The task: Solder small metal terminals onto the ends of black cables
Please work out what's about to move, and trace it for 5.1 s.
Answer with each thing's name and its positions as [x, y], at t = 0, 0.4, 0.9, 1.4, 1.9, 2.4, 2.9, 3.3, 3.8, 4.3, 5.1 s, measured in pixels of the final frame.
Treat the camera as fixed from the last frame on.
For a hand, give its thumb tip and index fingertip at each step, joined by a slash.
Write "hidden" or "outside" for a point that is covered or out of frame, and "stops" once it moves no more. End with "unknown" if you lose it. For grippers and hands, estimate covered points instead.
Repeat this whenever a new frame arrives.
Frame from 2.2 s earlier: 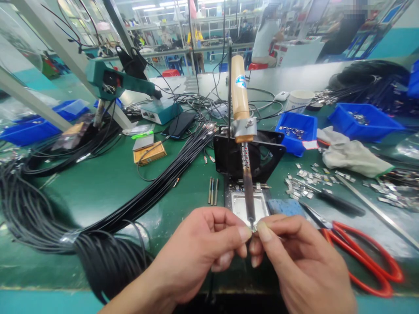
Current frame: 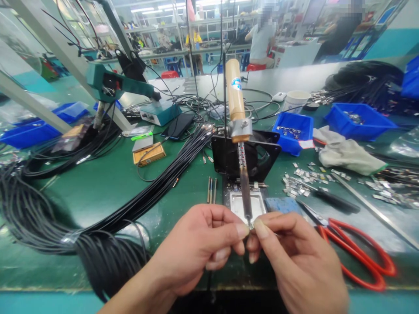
small metal connector with green circuit board: [251, 225] [251, 225] [252, 225] [251, 225] [251, 227] [251, 227] [252, 226] [251, 225] [251, 226] [250, 225] [252, 245]
left hand: [253, 227]/[245, 239] [252, 228]/[242, 239] [251, 226]/[244, 238] [252, 228]/[245, 238] [252, 228]/[248, 243] [253, 230]/[242, 238] [252, 227]/[243, 235] [253, 227]/[243, 235] [252, 227]/[242, 234] [252, 226]/[242, 235] [258, 250]/[250, 258]
right hand: [257, 226]/[259, 235] [256, 226]/[259, 235] [258, 227]/[260, 236] [258, 227]/[260, 234] [258, 230]/[260, 239] [257, 230]/[259, 239] [257, 228]/[259, 235] [258, 228]/[260, 235] [256, 228]/[259, 237] [256, 228]/[258, 237] [263, 250]/[265, 256]

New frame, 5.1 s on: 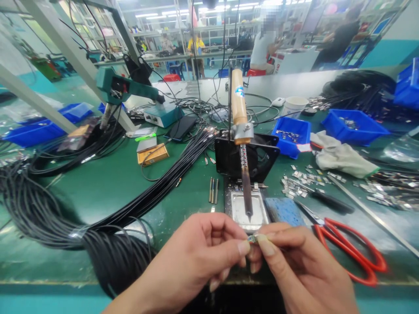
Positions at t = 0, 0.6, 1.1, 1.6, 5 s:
small metal connector with green circuit board: [253, 239] [255, 237] [259, 250] [260, 261] [269, 291]
left hand: [259, 243]/[250, 251] [258, 235]/[255, 253] [263, 261]/[259, 262] [267, 266]/[265, 279] [271, 290]/[272, 308]
right hand: [262, 244]/[264, 249] [262, 245]/[265, 249] [274, 270]/[266, 256] [303, 294]/[267, 269] outside/[275, 305]

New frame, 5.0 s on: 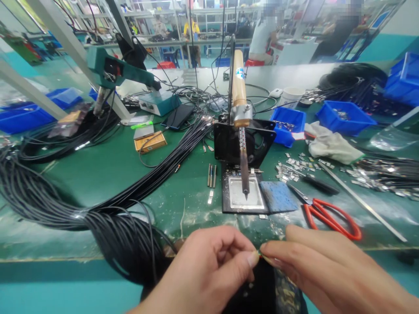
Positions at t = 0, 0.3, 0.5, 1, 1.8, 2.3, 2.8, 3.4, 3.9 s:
small metal connector with green circuit board: [259, 254] [264, 274] [270, 291] [268, 266] [257, 254] [257, 253] [256, 249] [246, 240] [228, 222]
blue sponge: [280, 196] [280, 196] [280, 196] [280, 196] [280, 196] [280, 196] [280, 196] [287, 192] [242, 218]
left hand: [261, 253]/[261, 267] [271, 274]/[265, 293] [277, 293]/[273, 304] [268, 276]/[259, 277] [259, 254]/[257, 273] [256, 250]/[252, 270] [254, 248]/[247, 264] [246, 236]/[242, 247] [228, 227]/[230, 243]
right hand: [287, 267]/[264, 266] [306, 291]/[276, 276] [306, 303]/[272, 293] [273, 263]/[266, 275] [260, 253]/[259, 272] [261, 251]/[260, 271] [293, 204]/[294, 206] [300, 192]/[300, 200] [258, 214]/[257, 224]

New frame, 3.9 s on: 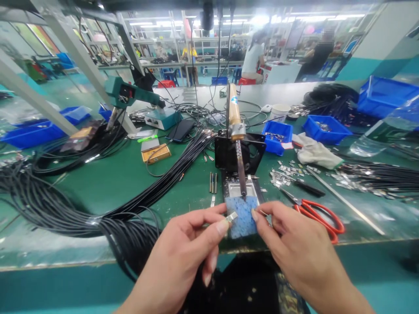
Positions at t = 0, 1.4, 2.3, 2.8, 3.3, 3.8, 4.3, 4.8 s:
small metal connector with green circuit board: [231, 218] [251, 223] stops
blue sponge: [242, 216] [273, 209] stops
left hand: [231, 221]/[233, 236] [250, 219]/[251, 231] [249, 220]/[246, 237] [247, 221]/[245, 236] [247, 222]/[244, 236] [249, 220]/[247, 235] [249, 223]/[245, 238] [250, 225]/[245, 238]
right hand: [256, 212]/[256, 222] [261, 234]/[257, 232] [260, 237]/[256, 234] [259, 237]/[254, 236] [260, 237]/[257, 234] [259, 236]/[256, 235] [259, 237]/[256, 238] [256, 237]/[253, 238]

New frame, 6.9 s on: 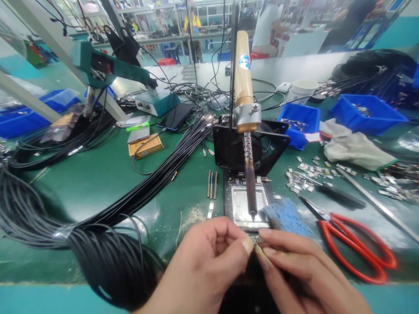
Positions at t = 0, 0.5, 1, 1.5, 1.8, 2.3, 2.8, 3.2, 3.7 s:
small metal connector with green circuit board: [257, 240] [257, 234] [257, 229] [257, 227] [256, 225] stops
left hand: [255, 237]/[250, 256] [257, 229]/[251, 249] [256, 227]/[251, 245] [255, 223]/[249, 243] [254, 223]/[248, 242] stops
right hand: [266, 259]/[265, 262] [264, 249]/[264, 255] [266, 244]/[264, 254] [263, 242]/[264, 247] [263, 242]/[262, 245] [265, 238]/[264, 241] [265, 241]/[265, 245] [265, 242]/[264, 246] [263, 239]/[262, 242]

